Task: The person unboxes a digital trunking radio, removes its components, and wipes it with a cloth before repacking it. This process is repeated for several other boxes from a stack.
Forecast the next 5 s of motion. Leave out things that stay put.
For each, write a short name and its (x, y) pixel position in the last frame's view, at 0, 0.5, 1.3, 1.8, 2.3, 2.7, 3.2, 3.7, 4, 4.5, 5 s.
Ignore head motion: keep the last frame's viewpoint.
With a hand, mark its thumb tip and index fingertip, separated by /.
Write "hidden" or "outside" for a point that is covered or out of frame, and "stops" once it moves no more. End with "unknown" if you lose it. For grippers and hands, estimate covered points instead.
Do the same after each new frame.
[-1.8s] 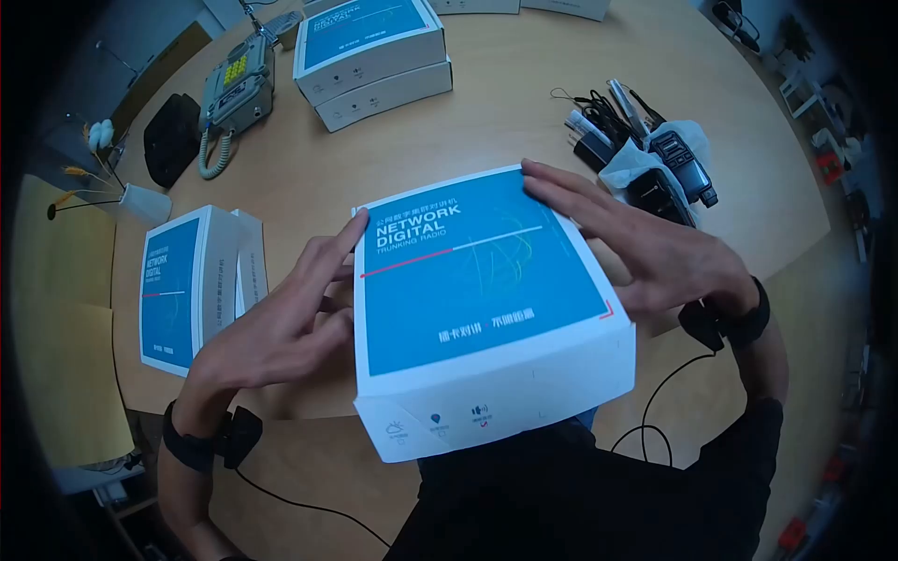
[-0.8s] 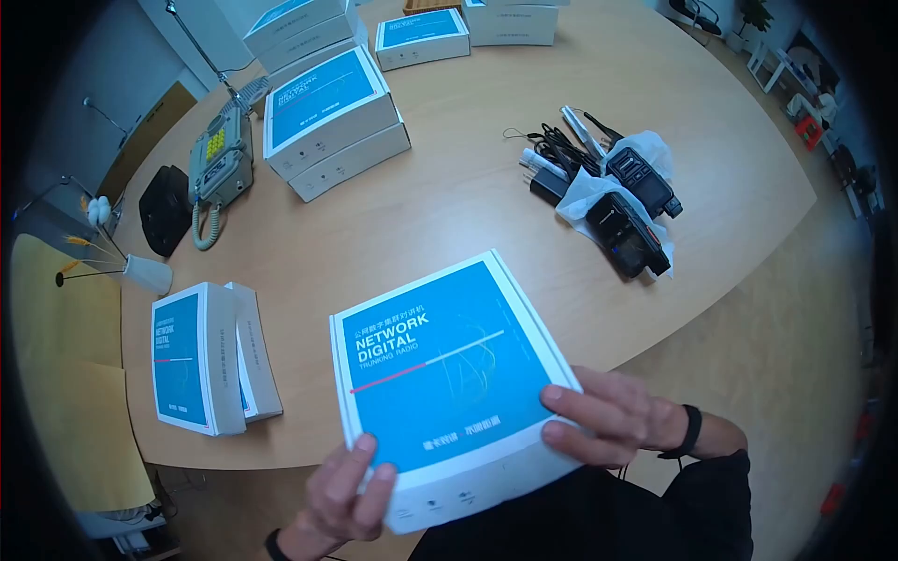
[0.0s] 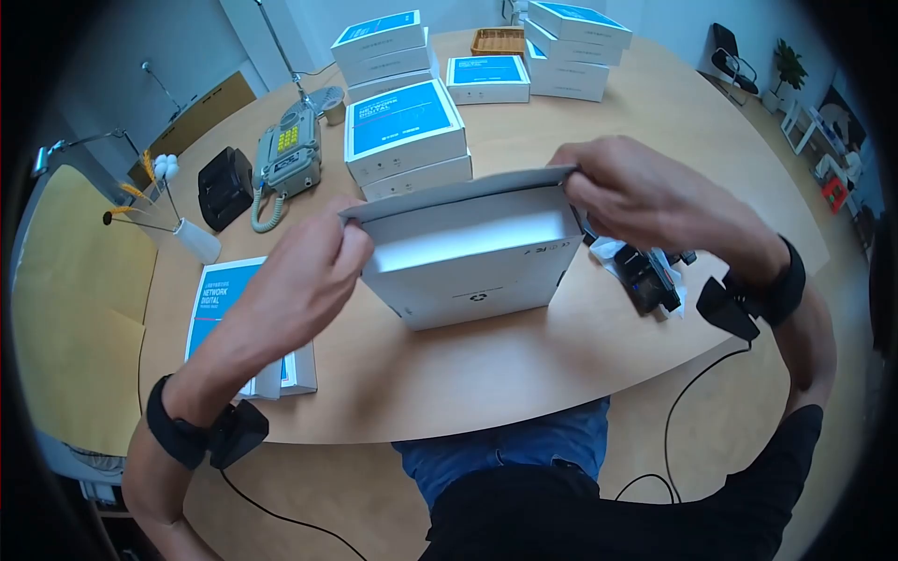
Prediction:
blue and white radio box: (467, 250) (468, 234) (488, 311) (458, 155) (398, 99) stops
blue and white radio box: (224, 302) (224, 302) (224, 302) (224, 302) (224, 302) (224, 302) (241, 326) (478, 279) (474, 293) (482, 299) (493, 300)
left hand: (356, 225)/(360, 213) (361, 217)/(349, 253) (396, 293)/(387, 285) (415, 278)/(364, 170) (374, 143)/(347, 109) (356, 118)/(350, 125) (228, 319)/(209, 294) (432, 385)/(397, 311) (438, 389)/(427, 328) (435, 382)/(419, 341) (411, 365)/(392, 316)
right hand: (567, 174)/(594, 203) (558, 162)/(600, 200) (578, 357)/(564, 243) (558, 175)/(555, 99) (447, 115)/(452, 74) (443, 115)/(449, 82) (434, 364)/(423, 312) (530, 297)/(556, 254) (549, 313)/(553, 268) (555, 323)/(560, 274) (597, 287)/(574, 259)

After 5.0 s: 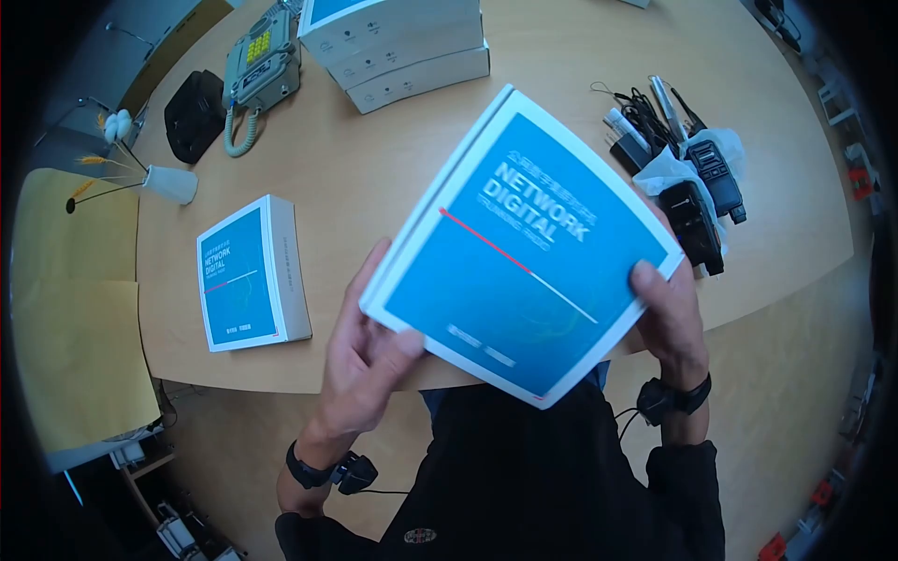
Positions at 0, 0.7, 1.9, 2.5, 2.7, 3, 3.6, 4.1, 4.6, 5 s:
blue and white radio box: (519, 250) (471, 312) (481, 259) (504, 249) (494, 259) (501, 265) (505, 256) (502, 243) (512, 279) (512, 259)
left hand: (415, 335)/(389, 258) (336, 385)/(395, 316) (452, 370)/(482, 350) (487, 349)/(490, 289) (460, 335)/(473, 282) (499, 309)/(527, 232) (512, 299)/(542, 228) (548, 336)/(574, 197) (85, 262)/(436, 119) (86, 367)/(224, 171)
right hand: (658, 264)/(620, 198) (694, 235)/(666, 175) (577, 343)/(576, 333) (560, 347)/(575, 291) (551, 363)/(562, 316) (553, 367)/(576, 336) (593, 302)/(587, 245) stops

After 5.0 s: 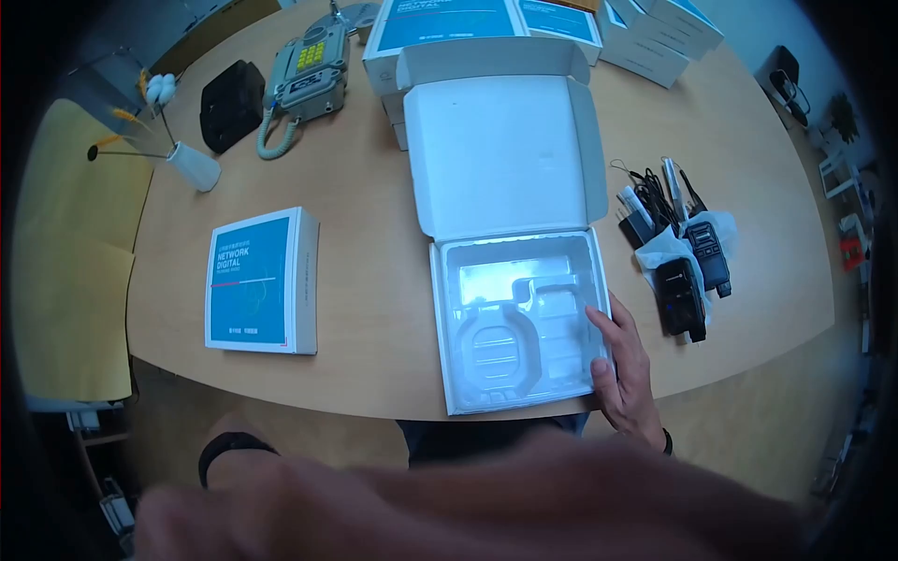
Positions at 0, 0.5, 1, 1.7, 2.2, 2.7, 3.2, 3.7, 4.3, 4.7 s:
blue and white radio box: (519, 311) (517, 313) (522, 315) (517, 313) (534, 312) (533, 313) (536, 323) stops
black coiled cable with strap: (650, 191) (650, 191) (650, 191) (650, 191) (650, 191) (649, 190) (699, 168) (648, 130) (526, 188) (535, 248)
rolled white paper manual: (673, 188) (673, 188) (673, 188) (673, 188) (673, 188) (673, 188) (673, 188) (673, 188) (708, 144) (713, 243)
left hand: (194, 353)/(431, 214) (274, 445)/(441, 253) (331, 297)/(421, 218) (450, 358)/(421, 299) (458, 353)/(427, 293) (452, 355)/(421, 295) (690, 208)/(630, 127) (690, 135)/(693, 163) (541, 242)/(529, 241) (533, 275)/(535, 248)
right hand: (597, 355)/(592, 307) (594, 359)/(590, 312) (594, 357)/(588, 310) (570, 377)/(582, 316) (605, 376)/(613, 316) (648, 192)/(657, 180) (719, 157)/(710, 151) (721, 136)/(694, 142) (720, 125)/(709, 125) (734, 233)/(700, 254)

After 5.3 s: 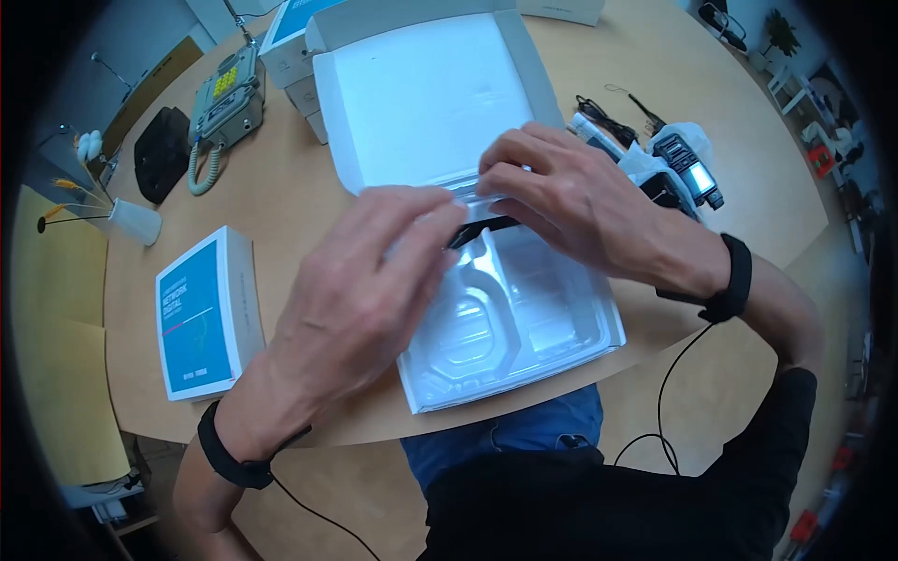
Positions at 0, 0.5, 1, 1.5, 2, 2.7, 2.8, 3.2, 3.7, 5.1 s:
black coiled cable with strap: (474, 230) (483, 226) (455, 249) stops
rolled white paper manual: (470, 202) (501, 206) (480, 217) stops
black power adapter: (597, 157) (596, 156) (456, 294) (492, 323) (479, 346) (497, 338) stops
black handheld radio: (662, 194) (662, 194) (662, 194) (662, 194) (682, 193) (766, 305) (766, 285) (727, 110) (623, 128) (567, 210)
translucent white protective sleeve: (638, 164) (638, 164) (638, 164) (638, 164) (638, 164) (712, 173) (732, 144) (615, 68) (519, 96) (513, 73)
left hand: (425, 254)/(459, 213) (468, 247)/(482, 210) (363, 301)/(347, 234) (479, 411)/(486, 353) (502, 372)/(498, 299) (682, 145)/(673, 130) (689, 83)/(674, 78) (522, 71)/(504, 75) (448, 33)/(429, 19) (490, 107)/(532, 61)
right hand: (508, 199)/(499, 187) (592, 157)/(607, 137) (451, 322)/(472, 279) (702, 249)/(725, 203) (669, 215)/(684, 167) (780, 316)/(752, 263) (784, 297)/(747, 239) (762, 115)/(675, 53) (629, 141)/(588, 105) (559, 251)/(556, 85)

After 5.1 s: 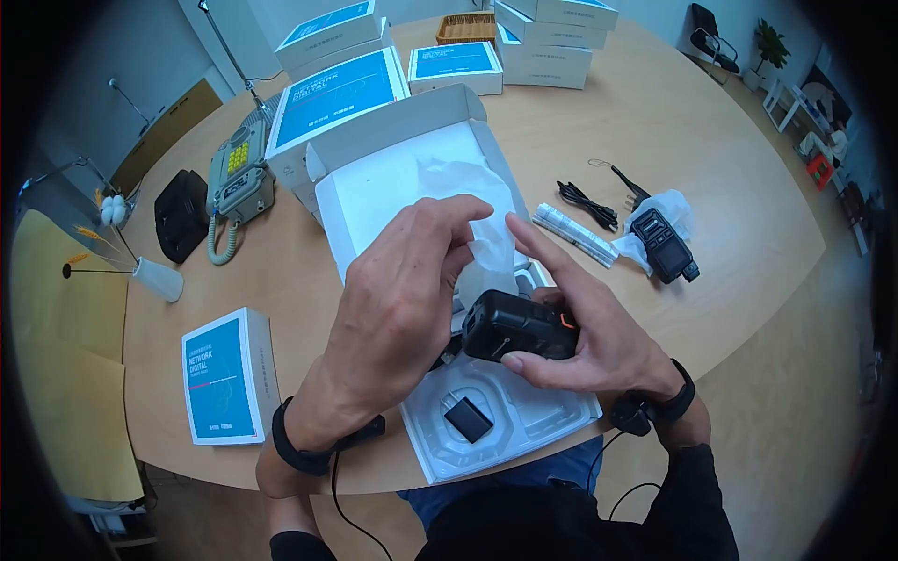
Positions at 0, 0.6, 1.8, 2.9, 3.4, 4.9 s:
black handheld radio: (521, 328) (530, 294) (543, 288) (553, 302) (549, 287) (518, 302)
translucent white protective sleeve: (474, 210) (488, 226) (474, 236) (456, 223) (478, 217) (473, 236)
left hand: (453, 250)/(483, 213) (486, 259)/(467, 223) (479, 269)/(479, 240) (498, 312)/(534, 286) (517, 347)/(544, 320) (560, 310)/(528, 249)
right hand: (512, 364)/(512, 218) (515, 335)/(526, 252) (521, 315)/(575, 191) (510, 324)/(537, 213) (517, 319)/(543, 235) (505, 354)/(537, 267)

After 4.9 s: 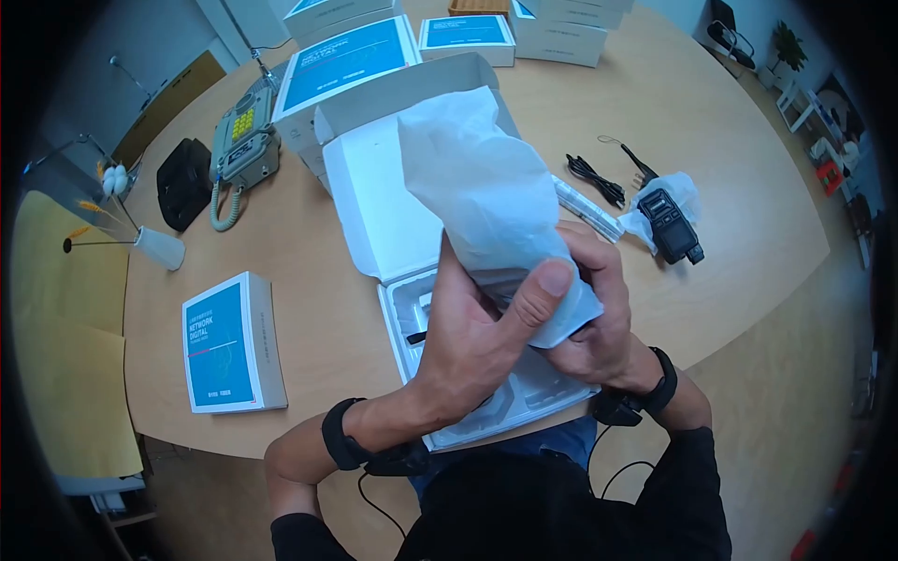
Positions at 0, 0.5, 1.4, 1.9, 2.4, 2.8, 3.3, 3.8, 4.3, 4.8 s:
black handheld radio: (526, 266) (478, 306) (426, 318) (394, 315) (392, 298) (413, 298) (407, 332) (523, 265) (466, 305) (481, 369)
translucent white protective sleeve: (484, 196) (458, 194) (401, 207) (360, 218) (362, 229) (369, 245) (378, 288) (488, 268) (455, 336) (482, 329)
left hand: (570, 274)/(538, 215) (427, 191)/(521, 205) (361, 206)/(461, 205) (313, 210)/(418, 227) (388, 256)/(468, 259) (389, 262)/(469, 237) (317, 227)/(435, 215) (381, 449)/(436, 313) (501, 390)/(519, 310) (500, 456)/(546, 354)
right hand: (510, 320)/(546, 232) (575, 356)/(544, 202) (477, 266)/(463, 238) (446, 409)/(422, 303) (448, 367)/(428, 299) (438, 341)/(411, 255) (447, 344)/(401, 299) (489, 316)/(517, 186) (506, 373)/(542, 260) (499, 327)/(527, 272)

